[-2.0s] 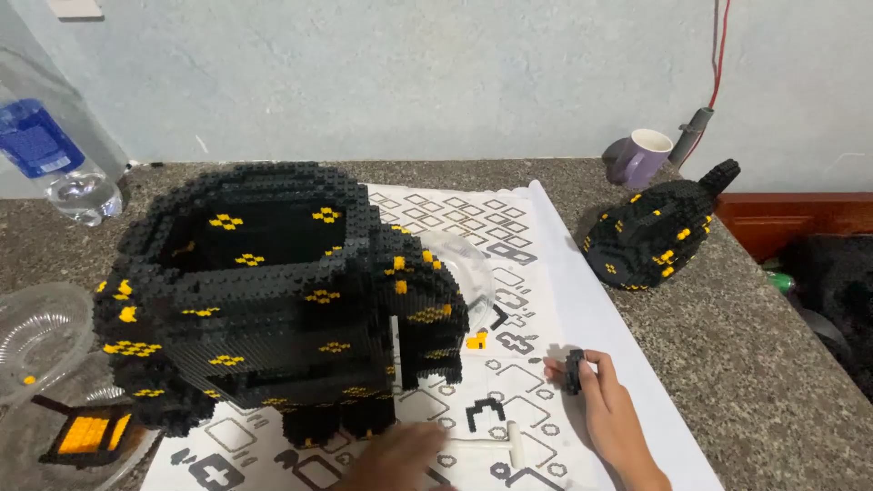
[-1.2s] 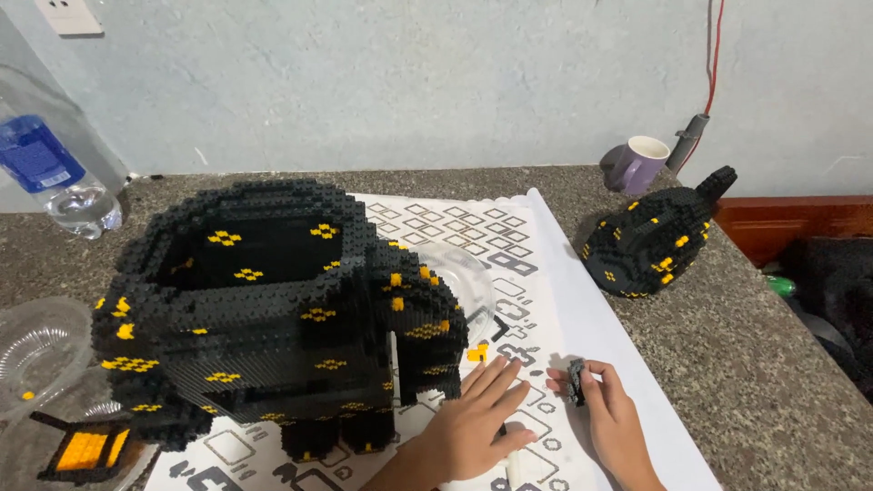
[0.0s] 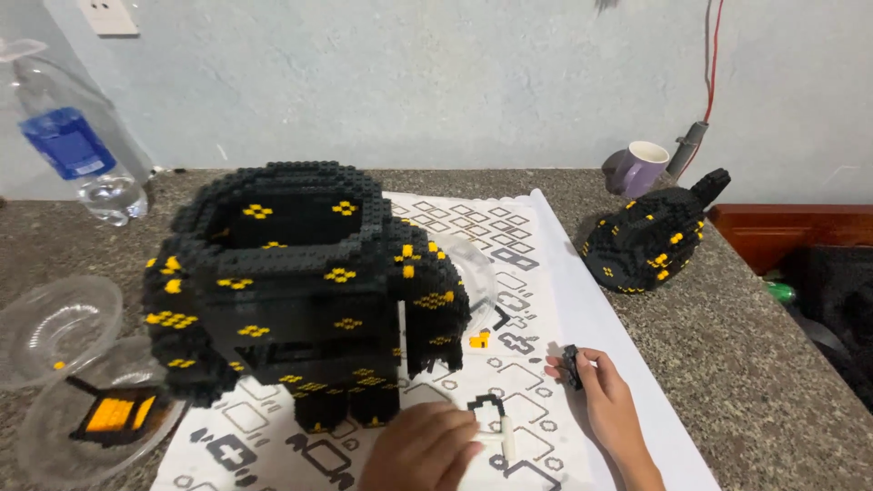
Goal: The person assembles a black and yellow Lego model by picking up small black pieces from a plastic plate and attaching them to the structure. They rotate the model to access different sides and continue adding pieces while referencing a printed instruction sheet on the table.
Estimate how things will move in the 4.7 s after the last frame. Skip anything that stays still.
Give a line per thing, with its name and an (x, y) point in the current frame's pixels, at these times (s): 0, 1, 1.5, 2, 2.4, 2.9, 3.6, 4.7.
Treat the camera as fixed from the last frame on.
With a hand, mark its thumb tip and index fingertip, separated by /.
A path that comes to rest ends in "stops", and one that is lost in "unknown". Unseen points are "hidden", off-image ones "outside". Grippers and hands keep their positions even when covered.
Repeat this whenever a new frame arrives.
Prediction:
small black brick assembly: (572, 367) (603, 357) (605, 358) (604, 357) (603, 357) (600, 358) (579, 364) (604, 351)
left hand: (480, 447)/(475, 430) (436, 366)/(451, 341) (435, 368)/(440, 358) (434, 383)/(442, 358) (442, 382)/(443, 365) (442, 383)/(444, 368) (435, 416)/(438, 377) (401, 404)/(409, 368)
right hand: (582, 356)/(566, 360) (616, 348)/(596, 348) (619, 347)/(590, 345) (621, 346)/(589, 344) (618, 344)/(589, 342) (617, 345)/(591, 343) (592, 349)/(573, 349) (617, 344)/(604, 334)

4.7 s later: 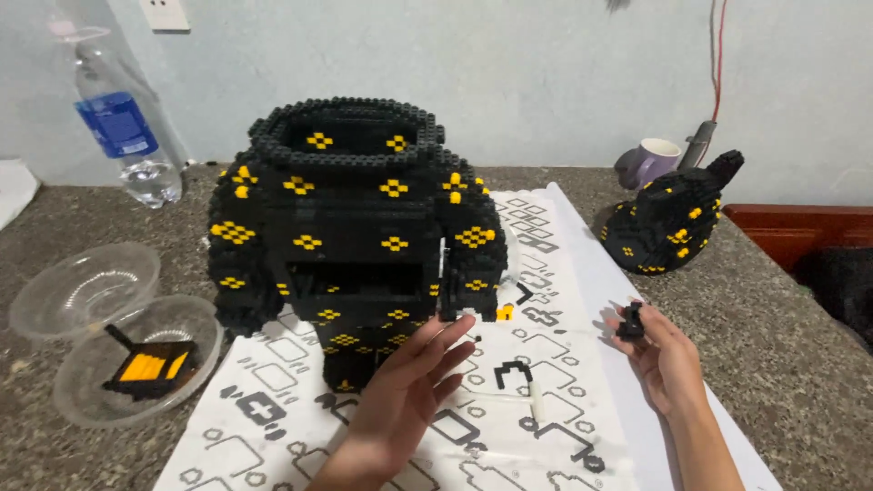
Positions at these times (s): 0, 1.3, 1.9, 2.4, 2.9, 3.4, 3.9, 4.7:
small black brick assembly: (630, 322) (602, 278) (598, 279) (602, 279) (590, 287) (577, 279) (603, 272) (598, 275)
left hand: (438, 342)/(444, 315) (503, 380)/(501, 370) (502, 389)/(506, 373) (503, 387)/(505, 371) (492, 360)/(484, 337) (484, 336)/(491, 311) (482, 348)/(497, 326) (484, 345)/(502, 341)
right hand: (643, 312)/(629, 306) (607, 271)/(600, 263) (604, 272)/(595, 265) (613, 269)/(601, 267) (598, 273)/(587, 270) (581, 289)/(581, 265) (605, 277)/(605, 264) (603, 276)/(606, 269)

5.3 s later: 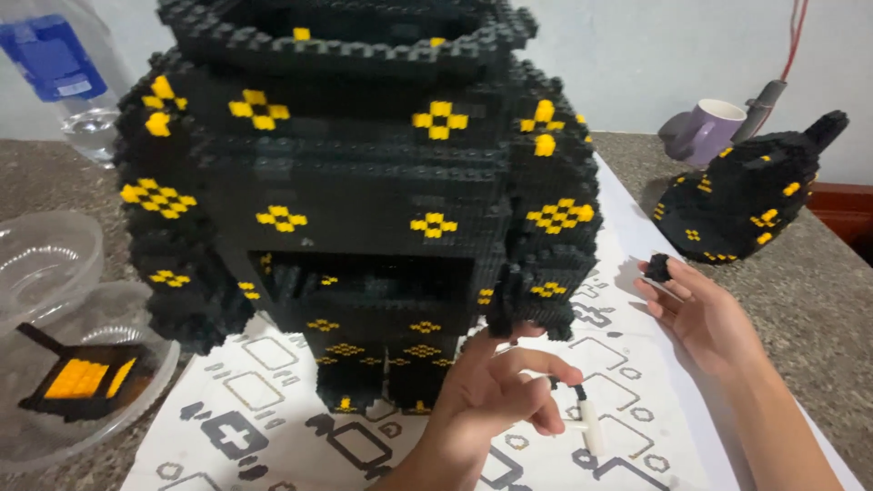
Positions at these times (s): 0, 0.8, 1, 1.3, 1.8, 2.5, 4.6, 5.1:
small black brick assembly: (657, 267) (658, 271) (657, 271) (652, 273) (634, 280) (634, 273) (605, 311) (677, 277)
left hand: (537, 379)/(542, 336) (530, 388)/(544, 336) (531, 388)/(542, 335) (529, 381)/(539, 333) (596, 456)/(580, 380) (586, 457)/(570, 383) unknown
right hand: (670, 266)/(658, 265) (667, 270)/(657, 264) (664, 275)/(656, 260) (659, 279)/(656, 253) (637, 283)/(639, 262) (641, 275)/(641, 255) (622, 287)/(623, 272) (691, 271)/(682, 270)

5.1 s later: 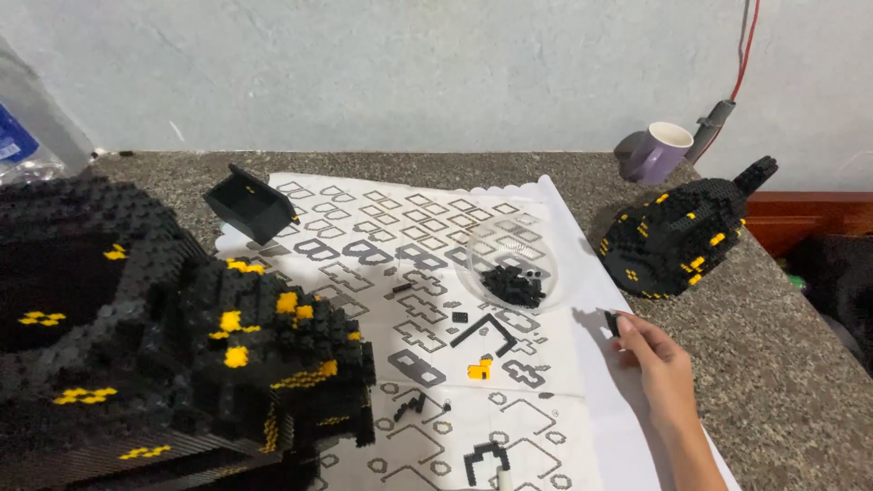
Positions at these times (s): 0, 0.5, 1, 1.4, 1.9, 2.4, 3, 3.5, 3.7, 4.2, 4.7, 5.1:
large black and yellow brick figure: (143, 348) (143, 348) (143, 348) (143, 348) (143, 348) (143, 348) (143, 348) (143, 348) (143, 348) (89, 417) (135, 318) (255, 263)
small black brick assembly: (614, 323) (610, 319) (610, 320) (583, 352) (505, 388) stops
small yellow brick piece: (479, 370) (479, 370) (479, 370) (479, 370) (449, 351) (435, 360) stops
right hand: (623, 323)/(618, 317) (621, 316)/(611, 326) (622, 319)/(609, 332) (594, 360)/(586, 348) (554, 304)/(546, 295) (503, 298)/(498, 281) (518, 301)/(507, 286) (508, 304)/(500, 282) (482, 317)/(472, 289) (259, 360)/(283, 261) (239, 217)/(281, 194) (367, 160)/(351, 167)

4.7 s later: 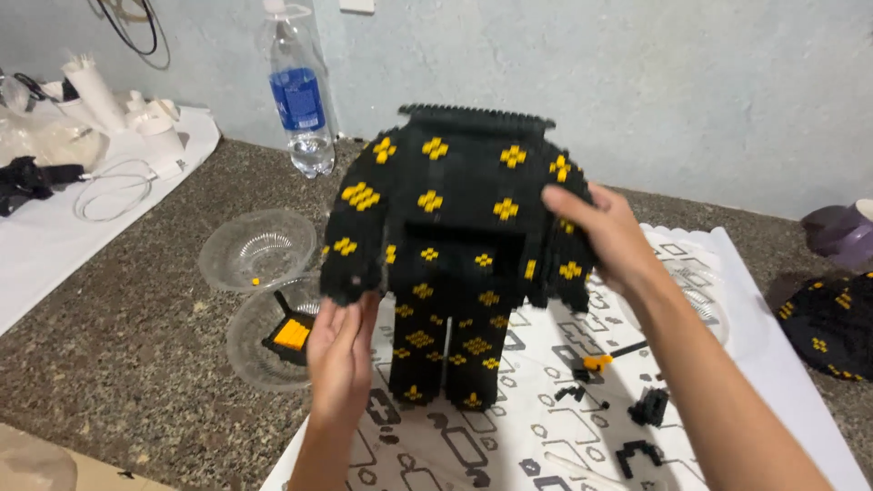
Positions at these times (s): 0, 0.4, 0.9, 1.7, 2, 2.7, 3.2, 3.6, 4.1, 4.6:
large black and yellow brick figure: (461, 245) (510, 234) (512, 244) (508, 245) (512, 246) (521, 249) (533, 249) (521, 246) (529, 225) (547, 222)
left hand: (353, 309)/(335, 290) (420, 258)/(410, 243) (454, 221)/(445, 207) (453, 207)/(443, 206) (452, 208)/(446, 204) (466, 208)/(454, 203) (476, 210)/(467, 201) (461, 207)/(453, 197) (455, 189)/(449, 190) (467, 189)/(460, 190)
right hand: (545, 194)/(546, 186) (597, 174)/(569, 178) (578, 193)/(547, 201) (562, 199)/(540, 212) (557, 201)/(541, 214) (557, 205)/(545, 213) (562, 212)/(544, 221) (554, 216)/(544, 214) (583, 168)/(558, 184) (610, 146)/(584, 156)

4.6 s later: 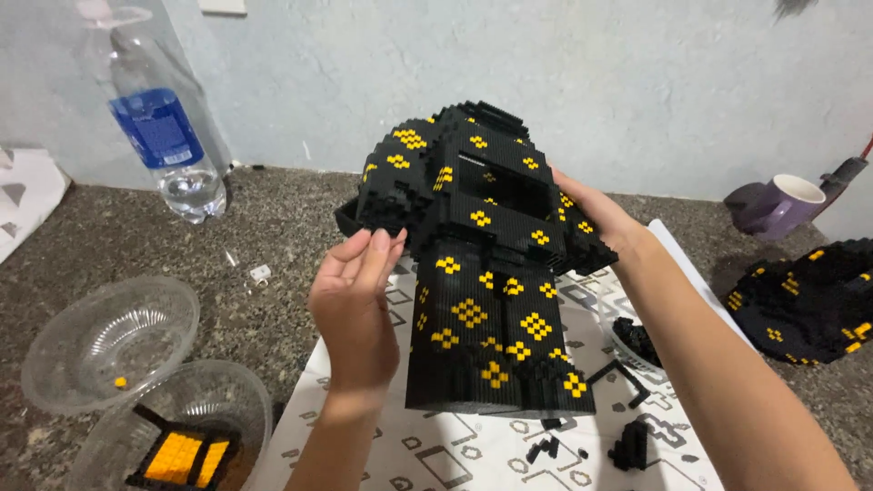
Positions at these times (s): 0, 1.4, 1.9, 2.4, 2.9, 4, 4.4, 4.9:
large black and yellow brick figure: (484, 256) (517, 288) (528, 298) (542, 305) (531, 286) (564, 254) (509, 307) (445, 335)
left hand: (379, 235)/(372, 233) (425, 245)/(406, 244) (450, 257)/(430, 249) (463, 261)/(439, 261) (441, 249)/(417, 256) (353, 306)/(371, 288) (290, 367)/(322, 310) (247, 413)/(298, 405)
right hand: (541, 156)/(514, 168) (573, 198)/(539, 217) (571, 225)/(549, 231) (586, 216)/(558, 227) (614, 193)/(578, 211) (760, 194)/(713, 182) (685, 316)/(681, 261) (612, 379)/(616, 319)

